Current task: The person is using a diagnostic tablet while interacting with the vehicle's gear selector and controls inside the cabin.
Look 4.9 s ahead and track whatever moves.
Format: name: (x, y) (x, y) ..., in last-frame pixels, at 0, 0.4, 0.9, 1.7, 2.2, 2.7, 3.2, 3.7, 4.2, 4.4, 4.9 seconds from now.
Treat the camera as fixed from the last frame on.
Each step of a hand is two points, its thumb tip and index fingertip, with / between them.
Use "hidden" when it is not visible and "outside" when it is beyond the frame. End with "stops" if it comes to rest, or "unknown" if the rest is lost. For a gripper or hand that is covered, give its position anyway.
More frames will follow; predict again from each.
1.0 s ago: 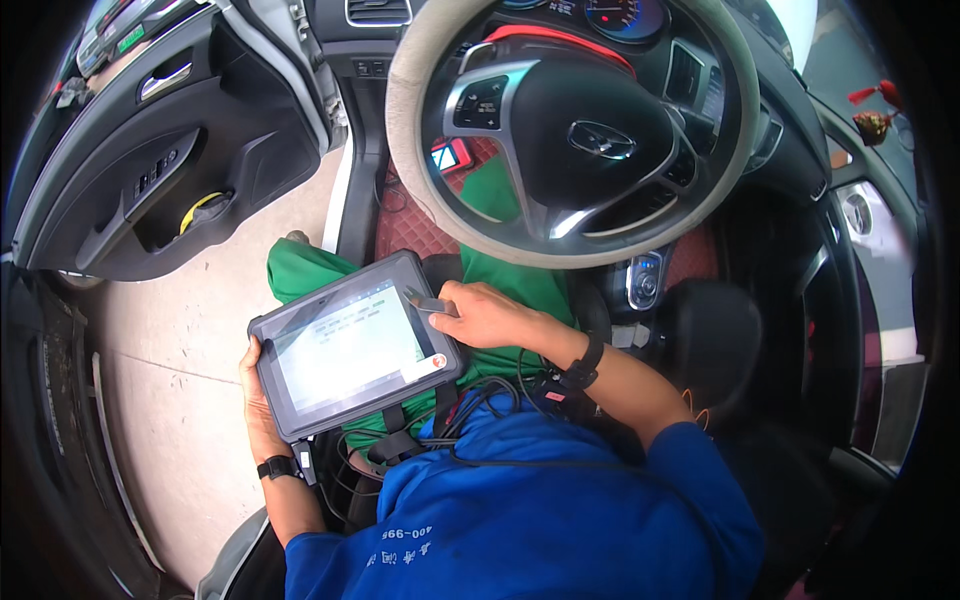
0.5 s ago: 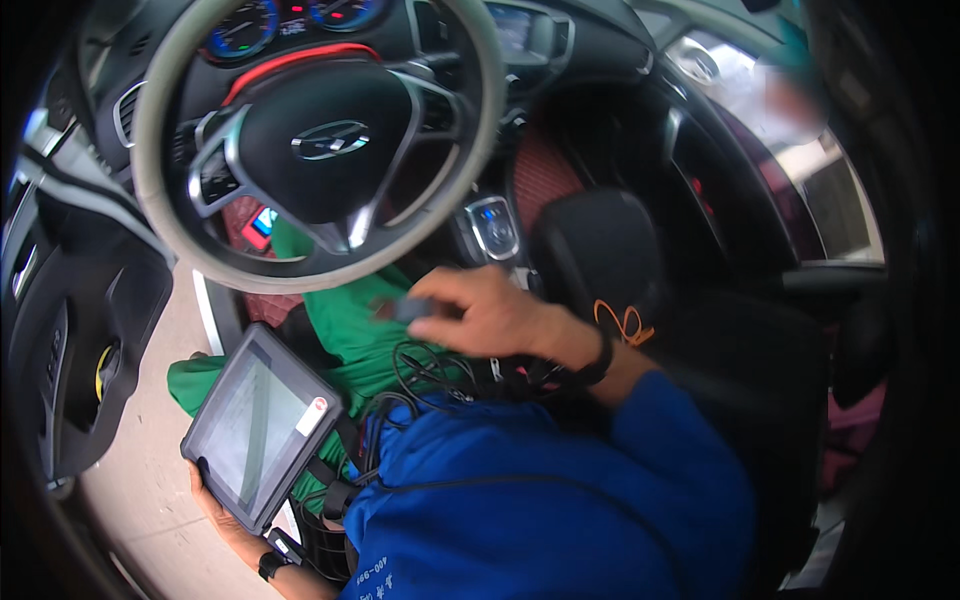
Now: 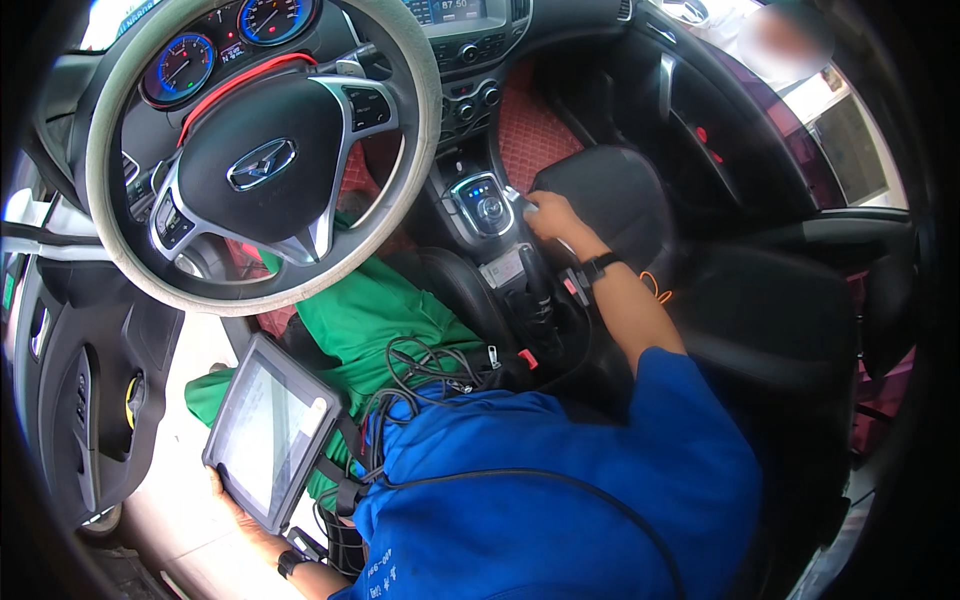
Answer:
black diagnostic tablet: (271, 432) (283, 428) (285, 427) (273, 433) (272, 431) (272, 436) (255, 457) (252, 457) (270, 450) (273, 449) (280, 448)
flat metal pry tool: (521, 201) (519, 191) (281, 335) (260, 460) (263, 459) (226, 312) (215, 313) (225, 349) stops
left hand: (205, 460)/(222, 444) (216, 465)/(232, 455) (218, 466)/(233, 449) (219, 460)/(227, 446) (218, 460)/(217, 446) (236, 481)/(214, 464) (199, 498)/(218, 478) (219, 499)/(222, 480) (220, 483)/(227, 466) (218, 479)/(225, 464) (220, 474)/(231, 462)
right hand: (529, 209)/(526, 199) (510, 195)/(523, 191) (308, 343)/(293, 323) (267, 455)/(259, 432) (274, 463)/(272, 433) (231, 321)/(255, 323) (233, 331)/(240, 336) (230, 360)/(231, 364) (234, 367)/(243, 364) stops

